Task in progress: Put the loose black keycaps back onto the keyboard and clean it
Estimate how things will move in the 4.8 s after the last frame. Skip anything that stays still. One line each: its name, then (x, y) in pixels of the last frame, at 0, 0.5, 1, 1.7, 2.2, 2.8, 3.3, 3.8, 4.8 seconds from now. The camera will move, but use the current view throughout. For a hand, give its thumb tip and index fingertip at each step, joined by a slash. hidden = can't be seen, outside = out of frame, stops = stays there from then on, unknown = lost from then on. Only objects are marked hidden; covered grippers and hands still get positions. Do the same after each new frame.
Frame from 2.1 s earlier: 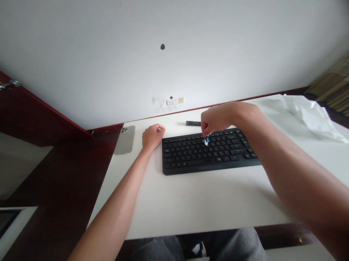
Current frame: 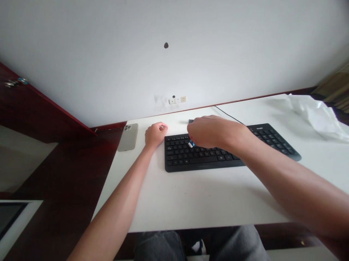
small blue cleaning brush with white bristles: (193, 143) (179, 156) (180, 149) (180, 153) (177, 150) (174, 147) (170, 155) (176, 146) (176, 156)
right hand: (198, 142)/(199, 145) (192, 144)/(194, 151) (188, 143)/(191, 151) (188, 144)/(191, 151) unknown

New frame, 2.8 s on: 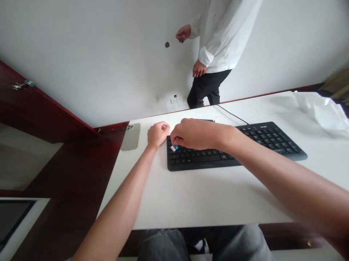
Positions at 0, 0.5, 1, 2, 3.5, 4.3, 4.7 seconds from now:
small blue cleaning brush with white bristles: (176, 146) (172, 155) (178, 146) (178, 155) (177, 161) (196, 169) (192, 157)
right hand: (181, 143)/(182, 149) (180, 147)/(182, 154) (184, 145)/(181, 153) (181, 152)/(182, 160) (192, 158)/(193, 165) (199, 160)/(204, 164) (195, 155)/(198, 155)

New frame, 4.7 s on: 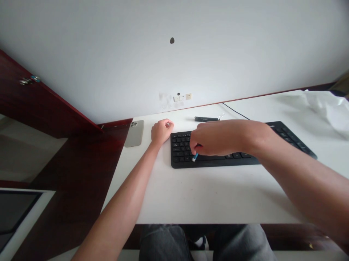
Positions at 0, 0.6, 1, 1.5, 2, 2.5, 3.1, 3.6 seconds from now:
small blue cleaning brush with white bristles: (196, 155) (196, 162) (193, 137) (238, 109) (247, 120) (248, 127) (255, 128) (288, 102)
right hand: (199, 153)/(203, 153) (201, 154)/(199, 160) (197, 140)/(192, 143) (238, 104)/(233, 114) (236, 111)/(247, 126) (235, 120)/(255, 130) (238, 122)/(258, 131) (277, 104)/(268, 106)

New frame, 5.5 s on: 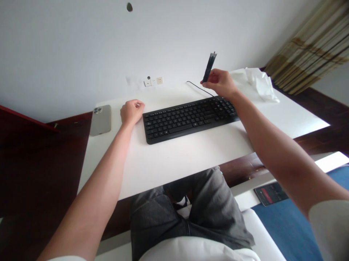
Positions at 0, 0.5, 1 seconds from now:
black keycap puller with wire loop: (209, 67) (196, 84) (172, 69)
right hand: (202, 85)/(204, 80) (187, 99)/(188, 92) (167, 91)/(164, 81)

